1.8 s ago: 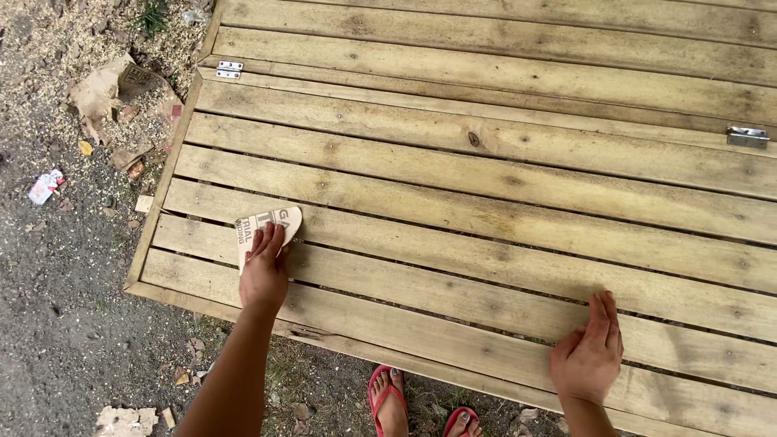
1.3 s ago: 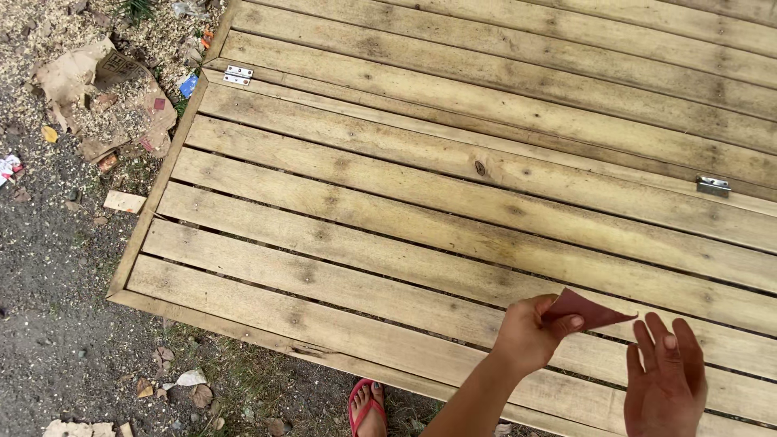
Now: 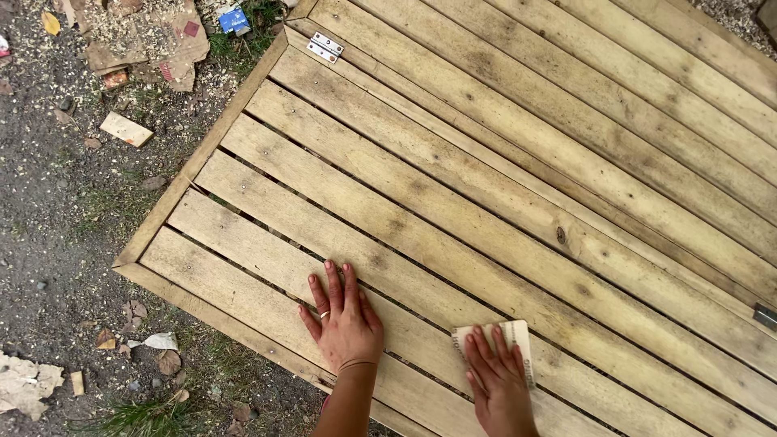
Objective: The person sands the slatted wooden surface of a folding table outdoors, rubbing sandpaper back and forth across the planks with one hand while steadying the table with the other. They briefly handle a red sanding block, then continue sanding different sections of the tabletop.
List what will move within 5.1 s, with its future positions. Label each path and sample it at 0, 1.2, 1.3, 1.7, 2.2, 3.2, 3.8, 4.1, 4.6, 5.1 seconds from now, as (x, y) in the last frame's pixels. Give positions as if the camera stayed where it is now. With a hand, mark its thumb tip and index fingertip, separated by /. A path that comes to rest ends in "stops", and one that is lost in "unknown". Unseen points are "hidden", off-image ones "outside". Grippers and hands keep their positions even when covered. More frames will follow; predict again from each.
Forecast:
sandpaper sheet with printed beige back: (494, 356) (486, 318) (487, 319) (444, 282) (397, 229) (554, 336) (484, 292) (502, 326) (540, 375) (404, 264)
left hand: (363, 291)/(349, 259) (378, 290)/(347, 262) (378, 290)/(347, 262) (378, 290)/(345, 261) (375, 290)/(344, 263) (373, 293)/(342, 268) (373, 295)/(342, 269) (373, 294)/(342, 268) (373, 289)/(342, 264) (346, 302)/(314, 279)
right hand: (469, 358)/(468, 326) (463, 341)/(443, 302) (466, 341)/(448, 305) (434, 312)/(414, 278) (388, 261)/(375, 233) (524, 355)/(509, 316) (469, 326)/(453, 290) (486, 357)/(470, 316) (519, 402)/(496, 361) (392, 303)/(378, 267)

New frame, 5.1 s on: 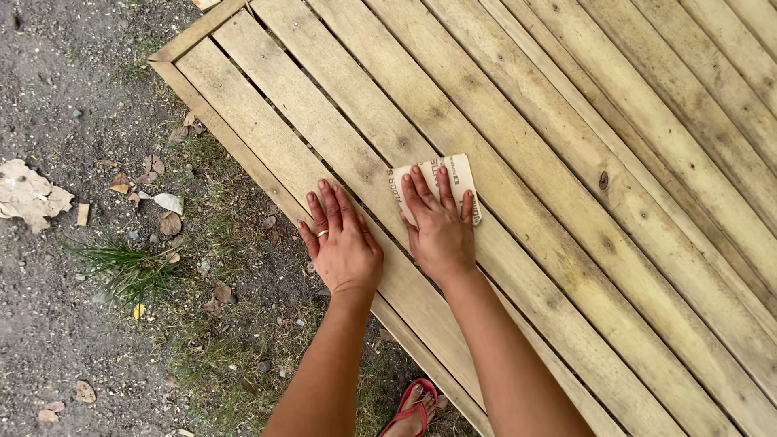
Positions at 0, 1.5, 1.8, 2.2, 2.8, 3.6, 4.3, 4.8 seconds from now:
sandpaper sheet with printed beige back: (433, 193) (480, 281) (402, 186) (448, 240) (481, 277) (515, 263) (540, 312) (557, 259)
left hand: (365, 211)/(340, 177) (358, 227)/(331, 182) (354, 222)/(327, 178) (356, 221)/(328, 176) (354, 227)/(327, 180) (398, 202)/(396, 142) (424, 202)/(412, 161) (419, 194)/(409, 150)
right hand: (409, 229)/(406, 187) (482, 317)/(436, 274) (412, 231)/(373, 199) (451, 273)/(409, 241) (473, 306)/(444, 258) (484, 264)/(494, 230) (495, 313)/(504, 272) (516, 265)/(507, 224)

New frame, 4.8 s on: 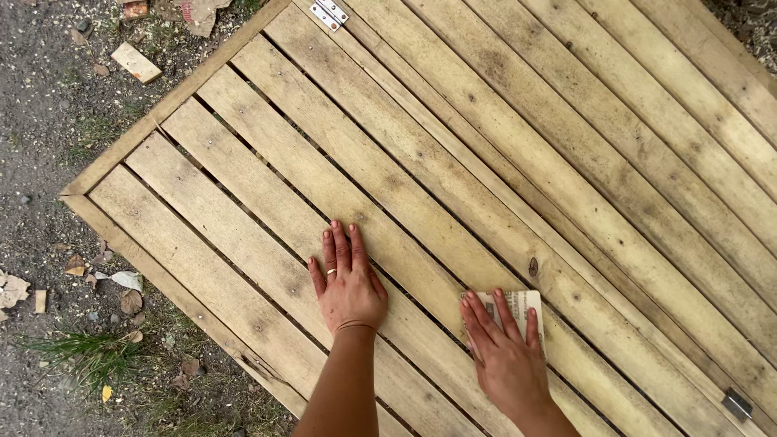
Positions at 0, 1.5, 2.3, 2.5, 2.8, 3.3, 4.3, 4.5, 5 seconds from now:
sandpaper sheet with printed beige back: (503, 324) (487, 314) (486, 320) (524, 357) (479, 318) (396, 232) (483, 345) (420, 229) (559, 409)
left hand: (365, 266)/(350, 223) (358, 254)/(343, 208) (355, 252)/(342, 206) (355, 252)/(341, 206) (355, 253)/(341, 209) (353, 262)/(334, 224) (383, 291)/(370, 253) (376, 295)/(363, 255) (380, 301)/(375, 255)
right hand: (465, 331)/(453, 290) (453, 333)/(438, 304) (454, 344)/(435, 307) (488, 369)/(465, 333) (458, 345)/(433, 308) (374, 255)/(357, 225) (439, 325)/(449, 291) (384, 229)/(392, 200) (515, 387)/(530, 353)

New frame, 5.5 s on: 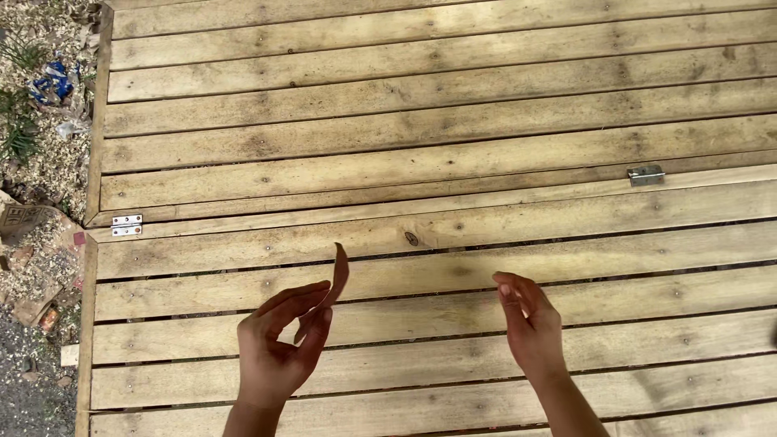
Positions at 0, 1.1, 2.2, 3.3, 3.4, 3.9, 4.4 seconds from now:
sandpaper sheet with printed beige back: (330, 289) (334, 325) (502, 334) (346, 315) (426, 316) (390, 243) (425, 253)
left hand: (333, 312)/(335, 294) (339, 347)/(350, 317) (470, 344)/(497, 330) (360, 336)/(372, 305) (436, 322)/(447, 298) (392, 259)/(407, 227) (441, 276)/(447, 243)
right hand: (503, 293)/(497, 283) (595, 358)/(605, 329) (584, 358)/(596, 329) (590, 356)/(602, 327) (591, 354)/(603, 325) (606, 355)/(618, 328) (570, 320)/(601, 297)

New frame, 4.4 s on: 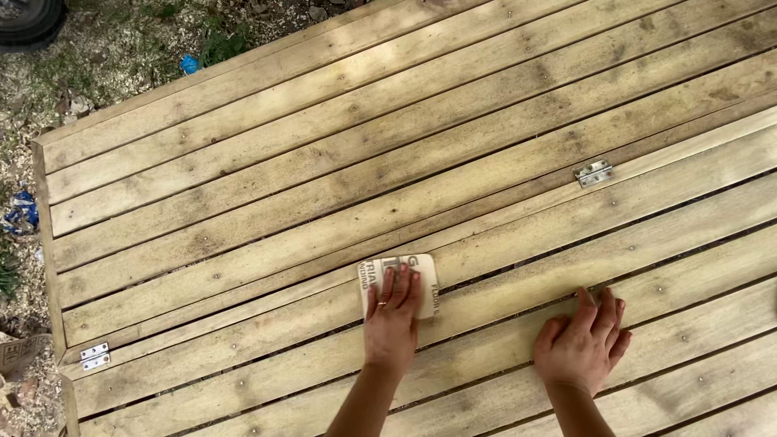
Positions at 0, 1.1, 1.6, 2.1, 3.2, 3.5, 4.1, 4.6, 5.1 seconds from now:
sandpaper sheet with printed beige back: (397, 286) (476, 262) (512, 241) (510, 224) (552, 252) (435, 305) (445, 303) (520, 260) (541, 251)
left hand: (420, 305)/(416, 270) (491, 288)/(512, 251) (527, 269)/(547, 237) (532, 252)/(544, 216) (554, 285)/(578, 255) (449, 330)/(477, 298) (469, 326)/(488, 290) (541, 279)/(557, 248) (563, 281)/(569, 247)
right hand: (560, 318)/(585, 287) (540, 347)/(567, 317) (535, 353)/(561, 321) (537, 353)/(560, 322) (525, 358)/(551, 325) (520, 359)/(546, 327) (523, 359)/(547, 329) (524, 358)/(554, 329) (535, 357)/(560, 326)

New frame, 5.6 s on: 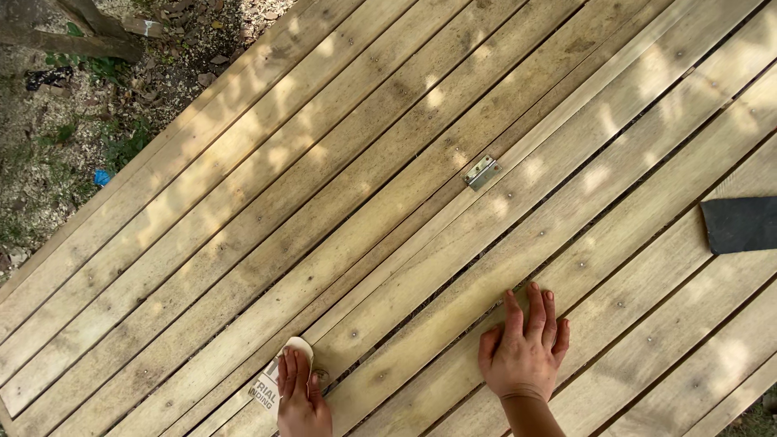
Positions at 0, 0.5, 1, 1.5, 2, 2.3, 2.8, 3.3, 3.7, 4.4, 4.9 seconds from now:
sandpaper sheet with printed beige back: (280, 375) (352, 305) (403, 251) (294, 362) (398, 269) (350, 364) (390, 336) (469, 269) (411, 319) (467, 268) (352, 390)
left hand: (309, 368)/(300, 344) (372, 317)/(372, 282) (432, 256)/(430, 228) (326, 360)/(324, 331) (421, 287)/(430, 250) (378, 381)/(383, 341) (412, 353)/(432, 314) (478, 301)/(496, 267) (427, 342)/(441, 302) (488, 294)/(503, 257) (374, 388)/(393, 354)
right hand: (498, 330)/(510, 292) (508, 316)/(518, 280) (505, 321)/(517, 285) (502, 324)/(515, 287) (505, 325)/(516, 288) (505, 328)/(513, 291) (504, 327)/(518, 291) (503, 332)/(532, 293) (493, 337)/(521, 297) (486, 339)/(519, 299) (493, 342)/(522, 299)

